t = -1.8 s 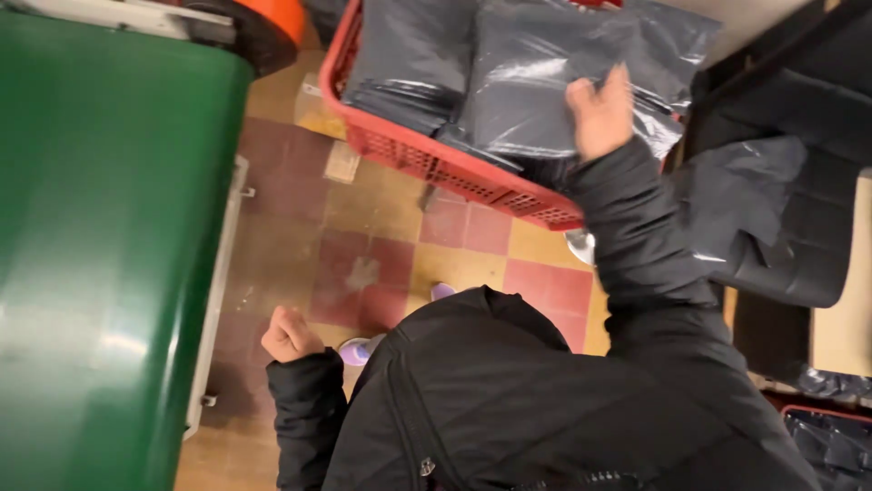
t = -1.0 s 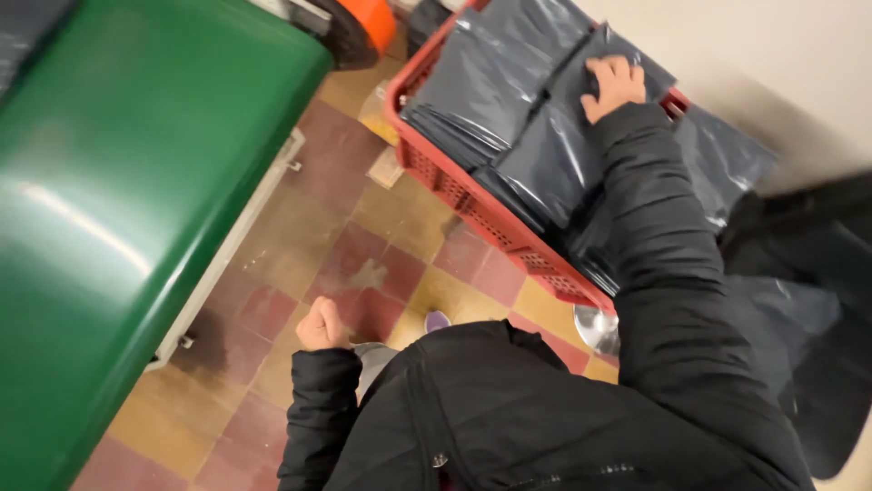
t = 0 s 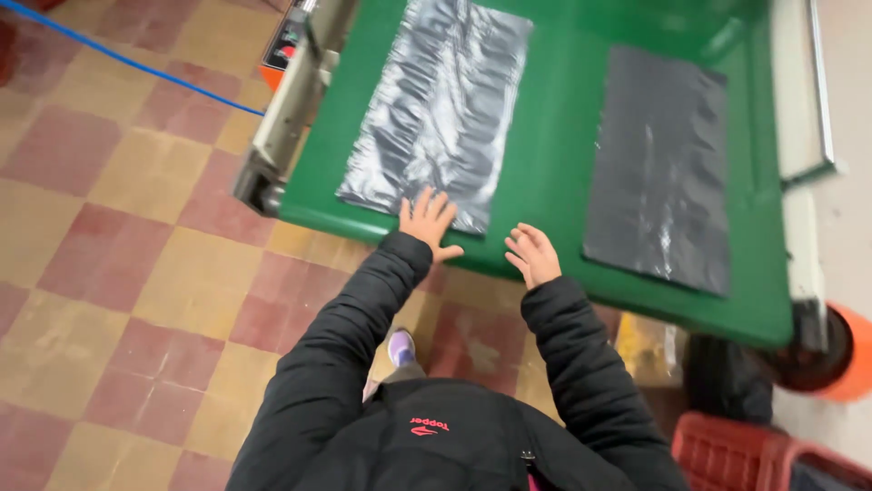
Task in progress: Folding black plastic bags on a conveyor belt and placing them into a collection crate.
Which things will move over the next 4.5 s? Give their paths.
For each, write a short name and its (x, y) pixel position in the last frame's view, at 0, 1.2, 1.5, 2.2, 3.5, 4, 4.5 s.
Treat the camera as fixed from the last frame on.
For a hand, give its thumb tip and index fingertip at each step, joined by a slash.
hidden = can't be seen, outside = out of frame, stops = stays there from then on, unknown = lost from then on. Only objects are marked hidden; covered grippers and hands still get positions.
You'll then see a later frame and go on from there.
black plastic bag: (439, 112) (476, 145) (488, 216) (496, 226) (451, 183) (475, 170) (499, 176)
left hand: (459, 251)/(452, 204) (418, 250)/(420, 237) (443, 172)/(442, 163) (452, 161)/(441, 150) (415, 185)/(404, 155) (468, 223)/(464, 224) (469, 166)/(456, 164)
right hand: (522, 240)/(520, 227) (585, 248)/(566, 244) (581, 228)/(587, 240) (542, 191)/(563, 167) (519, 227)/(512, 219) (460, 236)/(458, 220) (532, 221)/(526, 215)

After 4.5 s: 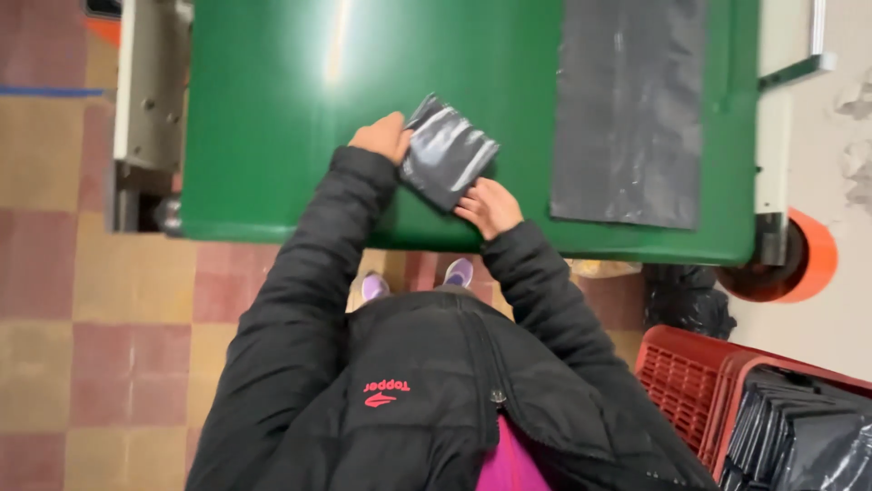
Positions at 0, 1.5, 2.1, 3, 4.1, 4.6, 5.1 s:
black plastic bag: (447, 151) (414, 171) (414, 171) (414, 171) (414, 171) (448, 155) (524, 197)
black plastic bag: (629, 109) (640, 141) (625, 128) (644, 146) (589, 161) (457, 147) (523, 198)
left hand: (413, 131)/(398, 129) (591, 75)/(580, 72) (612, 120)/(608, 120) (568, 192)/(570, 183) (561, 155)/(555, 135) (437, 125)/(406, 108) (509, 183)/(516, 164)
right hand: (494, 183)/(487, 176) (723, 122)/(717, 131) (679, 81)/(695, 71) (643, 190)/(647, 163) (579, 187)/(586, 164) (456, 169)/(484, 141) (517, 202)/(550, 154)

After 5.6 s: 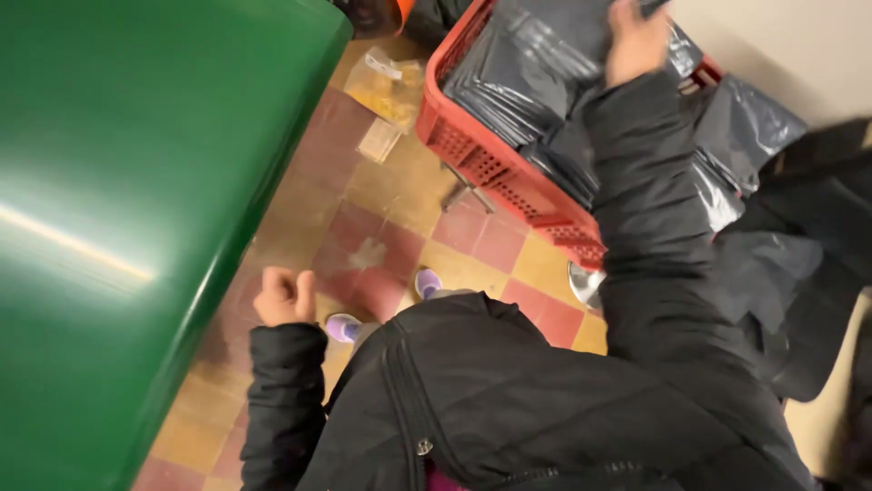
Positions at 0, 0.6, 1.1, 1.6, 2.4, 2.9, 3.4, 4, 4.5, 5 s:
black plastic bag: hidden outside (79, 317) (88, 305) (139, 273) (148, 281) (142, 284) (152, 308) (218, 280) (190, 310)
black plastic bag: hidden (278, 27) (278, 27) (278, 27) (278, 27) (278, 27) (278, 27) (278, 27) (278, 27) (316, 68)
left hand: (310, 274)/(295, 285) (350, 293)/(355, 297) (276, 338)/(208, 332) (254, 351)/(219, 347) (19, 326)/(14, 328) (13, 317)/outside (75, 354)/(107, 293) (182, 369)/(156, 368) (212, 312)/(214, 305) (153, 330)/(134, 339)
right hand: (608, 2)/outside outside (268, 262)/(265, 249) (236, 282)/(260, 270) (125, 153)/(168, 178) (111, 198)/(87, 177) (160, 246)/(144, 257) (230, 258)/(218, 265) (277, 298)/(265, 299) (362, 141)/(365, 115)

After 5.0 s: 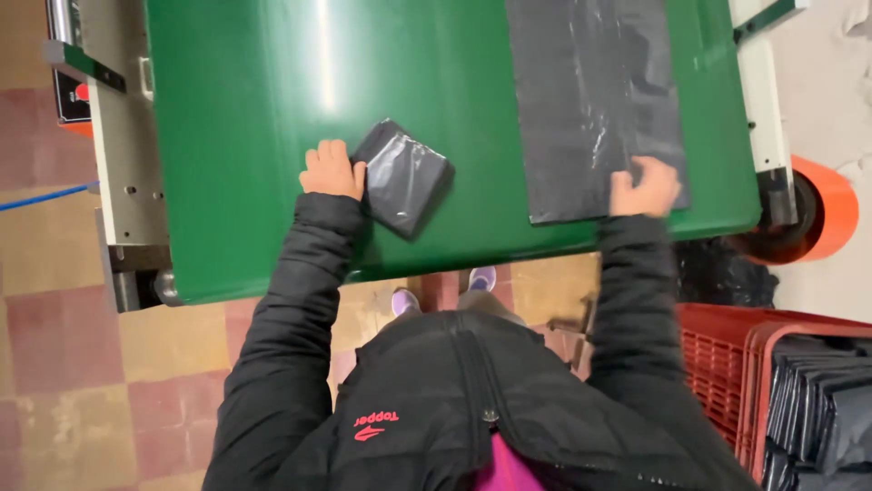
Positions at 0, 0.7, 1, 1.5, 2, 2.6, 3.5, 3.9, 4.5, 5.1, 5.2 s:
black plastic bag: (402, 176) (359, 193) stops
black plastic bag: (597, 106) (574, 84) (548, 106) (526, 117) (528, 133) (524, 122) (522, 109) (521, 105) (555, 111) (562, 136) (571, 128)
left hand: (370, 165)/(353, 159) (536, 224)/(538, 212) (504, 150)/(502, 141) (477, 38)/(467, 38) (459, 46)/(450, 50) (598, 137)/(591, 93) (464, 55)/(498, 76) (468, 53)/(508, 76) (510, 158)/(512, 135) (540, 109)/(522, 102) (552, 114)/(528, 95)
right hand: (612, 179)/(632, 165) (688, 156)/(691, 141) (707, 129)/(680, 116) (599, 31)/(611, 20) (571, 48)/(575, 19) (565, 46)/(575, 19) (563, 30)/(567, 6) (569, 34)/(571, 17) (576, 137)/(570, 110) (591, 144)/(575, 138) (590, 147)/(578, 144)

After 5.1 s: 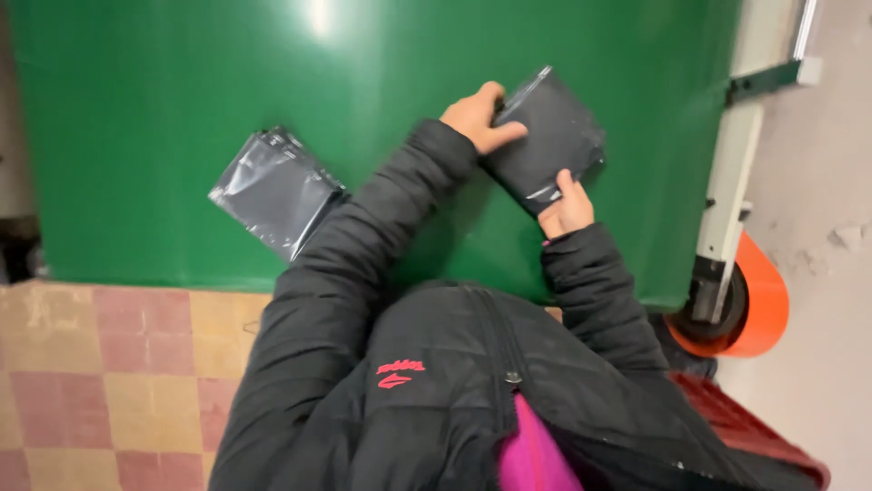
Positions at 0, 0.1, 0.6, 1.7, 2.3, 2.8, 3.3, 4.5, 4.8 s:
black plastic bag: (277, 192) (277, 192) (316, 162) (594, 314) (751, 489) hidden hidden hidden hidden
black plastic bag: (548, 142) (555, 138) (311, 154) (606, 328) (756, 490) hidden hidden hidden hidden
black plastic bag: hidden hidden hidden hidden (93, 60) (93, 60) (29, 3) (142, 1) outside
left hand: (516, 120)/(500, 105) (525, 132)/(504, 103) (270, 131)/(253, 121) (458, 253)/(459, 230) (421, 231)/(415, 233) (339, 192)/(308, 158) (249, 190)/(225, 146) outside outside
right hand: (566, 169)/(553, 156) (564, 172)/(555, 162) (344, 194)/(352, 164) (638, 375)/(645, 369) outside (662, 403)/(683, 372) (289, 127)/(294, 134) outside/(324, 4) outside

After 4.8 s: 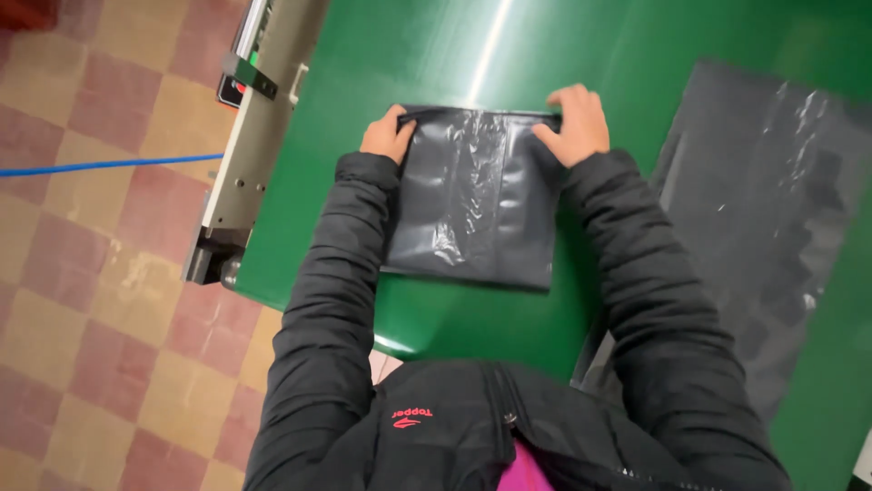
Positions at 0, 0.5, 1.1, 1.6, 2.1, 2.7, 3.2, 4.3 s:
black plastic bag: (474, 198) (470, 200) (482, 230) (477, 262) (498, 238) (484, 257) stops
black plastic bag: (749, 225) (749, 225) (749, 225) (749, 225) (749, 225) (766, 241) (797, 233) (728, 241)
left hand: (414, 122)/(405, 117) (487, 198)/(481, 177) (389, 168)/(425, 170) (416, 266)/(412, 266) (463, 216)/(454, 213) (652, 354)/(674, 321) (667, 349)/(682, 325) (719, 187)/(727, 161)
right hand: (538, 124)/(555, 107) (525, 155)/(533, 137) (523, 274)/(520, 272) (474, 297)/(462, 270) (527, 244)/(522, 244) (810, 329)/(871, 338) (868, 341)/outside (768, 191)/(800, 163)

